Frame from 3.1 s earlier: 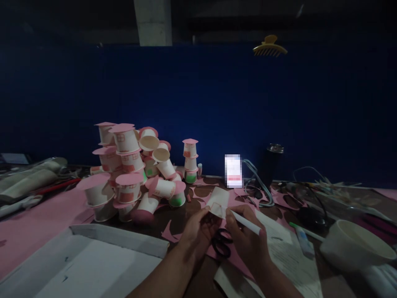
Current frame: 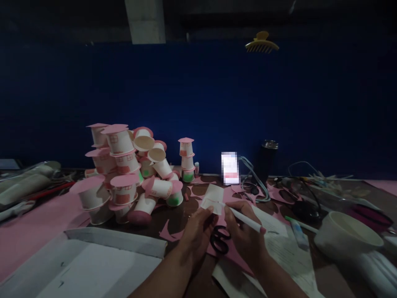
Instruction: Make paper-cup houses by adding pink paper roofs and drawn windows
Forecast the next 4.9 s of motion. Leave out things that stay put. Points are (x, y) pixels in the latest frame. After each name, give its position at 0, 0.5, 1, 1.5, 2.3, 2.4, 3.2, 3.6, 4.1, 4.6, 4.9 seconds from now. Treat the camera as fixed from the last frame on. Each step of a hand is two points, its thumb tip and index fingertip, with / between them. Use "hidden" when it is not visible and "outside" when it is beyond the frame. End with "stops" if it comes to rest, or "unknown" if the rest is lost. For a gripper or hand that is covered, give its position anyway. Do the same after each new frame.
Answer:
white marker with pink end: (247, 220) (243, 218) (242, 217) (242, 217) (236, 216) (235, 217) (245, 218) (244, 217) stops
left hand: (214, 207)/(212, 206) (216, 208)/(215, 206) (215, 207)/(215, 205) (214, 207)/(214, 204) (214, 207)/(213, 206) (214, 207)/(213, 207) (213, 207)/(214, 207) (216, 208)/(218, 206) (218, 208)/(219, 206) (218, 208)/(220, 206) (220, 209)/(222, 210)
right hand: (227, 209)/(226, 209) (226, 209)/(225, 209) (226, 209)/(226, 208) (226, 209)/(226, 210) (222, 211)/(223, 217) (222, 211)/(222, 217) (229, 208)/(226, 208) stops

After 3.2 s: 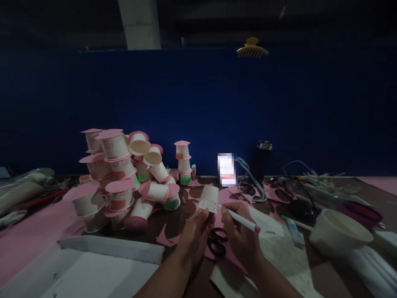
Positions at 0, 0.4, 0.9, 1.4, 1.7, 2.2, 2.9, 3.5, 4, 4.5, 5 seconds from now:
left hand: (209, 209)/(211, 209) (213, 210)/(214, 208) (214, 210)/(216, 208) (214, 210)/(217, 208) (216, 211)/(219, 212) (217, 213)/(219, 222) stops

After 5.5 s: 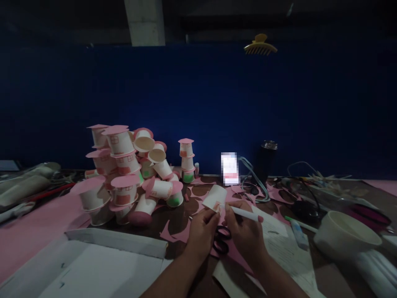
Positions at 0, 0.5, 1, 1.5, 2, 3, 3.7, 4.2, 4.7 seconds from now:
left hand: (220, 213)/(222, 221) (220, 211)/(220, 220) (220, 212)/(222, 219) (220, 211)/(221, 220) (220, 211)/(221, 218) (218, 208)/(220, 207) (218, 207)/(218, 206) (217, 207)/(217, 207) (217, 207)/(215, 207)

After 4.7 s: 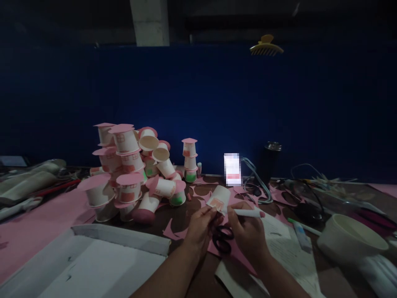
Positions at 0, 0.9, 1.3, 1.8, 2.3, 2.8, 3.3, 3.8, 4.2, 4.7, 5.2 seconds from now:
left hand: (220, 207)/(217, 207) (220, 207)/(219, 208) (220, 206)/(218, 207) (219, 206)/(218, 207) (219, 205)/(217, 207) (220, 206)/(221, 207) (226, 211)/(227, 215) unknown

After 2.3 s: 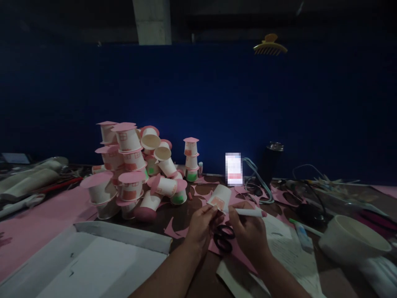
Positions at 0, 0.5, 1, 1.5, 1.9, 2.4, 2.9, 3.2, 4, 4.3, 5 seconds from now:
left hand: (221, 205)/(219, 207) (222, 206)/(222, 207) (228, 211)/(228, 215) unknown

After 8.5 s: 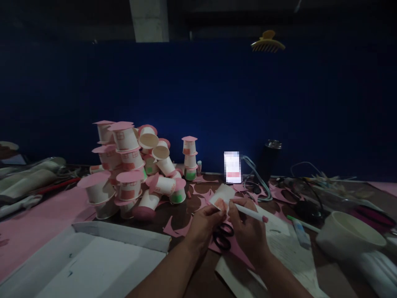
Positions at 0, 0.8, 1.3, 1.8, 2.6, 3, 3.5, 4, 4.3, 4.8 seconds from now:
left hand: (227, 212)/(226, 210) (225, 208)/(225, 208) (220, 207)/(219, 203) (224, 209)/(223, 207) (225, 209)/(223, 210) (221, 206)/(218, 203) (224, 208)/(221, 204) (225, 208)/(223, 206) (227, 213)/(226, 210) (224, 210)/(223, 209)

